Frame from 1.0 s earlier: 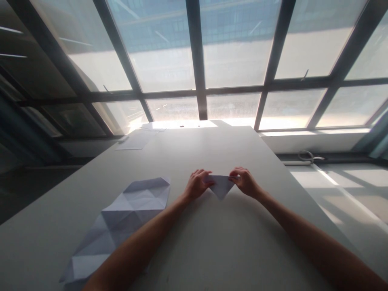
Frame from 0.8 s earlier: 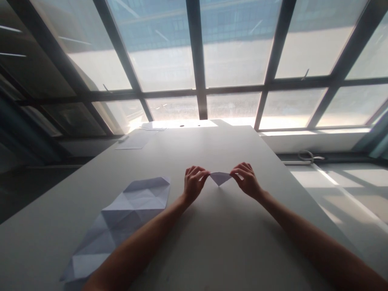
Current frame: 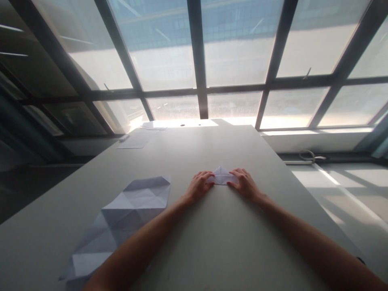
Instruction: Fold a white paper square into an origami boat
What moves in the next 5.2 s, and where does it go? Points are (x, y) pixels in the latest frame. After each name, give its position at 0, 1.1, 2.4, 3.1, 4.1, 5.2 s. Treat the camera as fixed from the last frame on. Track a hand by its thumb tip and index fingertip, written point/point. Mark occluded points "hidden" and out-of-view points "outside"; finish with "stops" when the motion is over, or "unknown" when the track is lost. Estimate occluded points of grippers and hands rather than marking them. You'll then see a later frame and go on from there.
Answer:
right hand: (229, 181)/(228, 175) (230, 177)/(229, 175) (234, 173)/(233, 175) (235, 172)/(234, 174) (235, 172)/(233, 174) (231, 174)/(231, 177)

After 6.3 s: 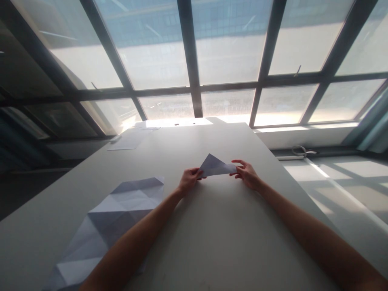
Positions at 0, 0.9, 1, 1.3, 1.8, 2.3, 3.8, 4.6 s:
small folded white origami paper: (214, 166) (210, 165) (211, 164) (212, 165) (215, 166) (216, 167) (217, 190) (217, 191)
left hand: (205, 170)/(207, 170) (204, 168)/(205, 169) (203, 168)/(205, 169) (204, 169)/(206, 170) (206, 171)/(208, 172) (207, 173)/(209, 176) (218, 196)/(224, 184) unknown
right hand: (234, 166)/(232, 162) (229, 172)/(226, 166) (228, 173)/(226, 167) (229, 170)/(227, 173) (234, 164)/(237, 162) (232, 166)/(231, 167) (225, 176)/(223, 176) (230, 173)/(229, 163)

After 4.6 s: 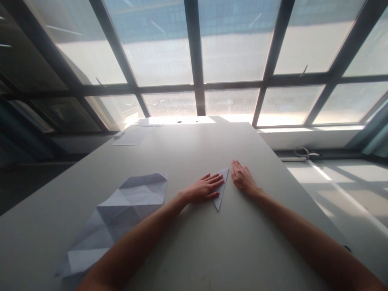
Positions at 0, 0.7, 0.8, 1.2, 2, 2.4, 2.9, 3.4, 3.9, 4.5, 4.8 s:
right hand: (232, 172)/(231, 163) (217, 196)/(221, 172) (216, 202)/(220, 173) (215, 206)/(218, 174) (220, 186)/(216, 173) (224, 178)/(221, 169) (218, 201)/(220, 173) (215, 199)/(220, 172) (217, 193)/(219, 171) (226, 175)/(227, 165) (222, 189)/(221, 169)

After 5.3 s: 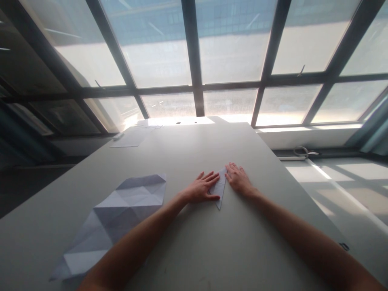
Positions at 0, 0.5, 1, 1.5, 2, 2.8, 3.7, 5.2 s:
small folded white origami paper: (219, 187) (218, 188) (219, 187) (217, 183) (218, 181) (216, 178) (215, 178) (216, 185)
left hand: (220, 199)/(222, 176) (220, 196)/(222, 175) (220, 196)/(222, 176) (214, 183)/(215, 172) (216, 186)/(217, 174) (217, 186)/(213, 171) (207, 175)/(209, 163) (217, 188)/(217, 172)
right hand: (226, 175)/(226, 165) (221, 181)/(218, 170) (229, 172)/(230, 162) (224, 179)/(223, 169) (221, 182)/(224, 170) (219, 184)/(219, 173) (224, 175)/(219, 169) (218, 188)/(215, 172)

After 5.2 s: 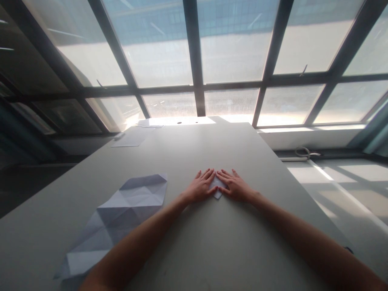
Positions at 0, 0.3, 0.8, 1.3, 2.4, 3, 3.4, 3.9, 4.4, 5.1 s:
left hand: (218, 188)/(218, 172) (218, 188)/(218, 173) (218, 188)/(219, 173) (215, 183)/(218, 172) (216, 185)/(217, 172) (220, 195)/(218, 172) (220, 194)/(217, 172) (215, 186)/(216, 180) (211, 177)/(212, 180) (217, 185)/(223, 175)
right hand: (219, 188)/(216, 172) (221, 183)/(221, 171) (228, 177)/(229, 167) (218, 189)/(213, 176) (228, 178)/(225, 169) (220, 188)/(217, 172) (224, 181)/(220, 172) (228, 178)/(224, 177) stops

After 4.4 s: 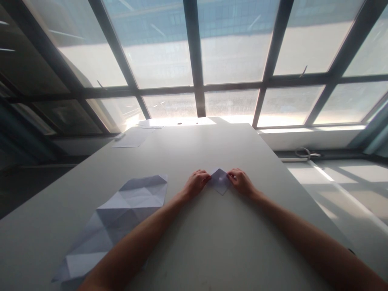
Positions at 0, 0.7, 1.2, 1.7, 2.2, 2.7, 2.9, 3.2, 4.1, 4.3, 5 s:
left hand: (211, 178)/(212, 181) (218, 186)/(223, 176) (220, 190)/(220, 174) (219, 190)/(220, 175) (217, 186)/(216, 172) (201, 174)/(206, 165) (210, 179)/(216, 170) (220, 190)/(220, 174) unknown
right hand: (228, 176)/(225, 178) (229, 176)/(227, 177) (216, 189)/(218, 175) (227, 180)/(237, 169) (220, 186)/(220, 173) unknown

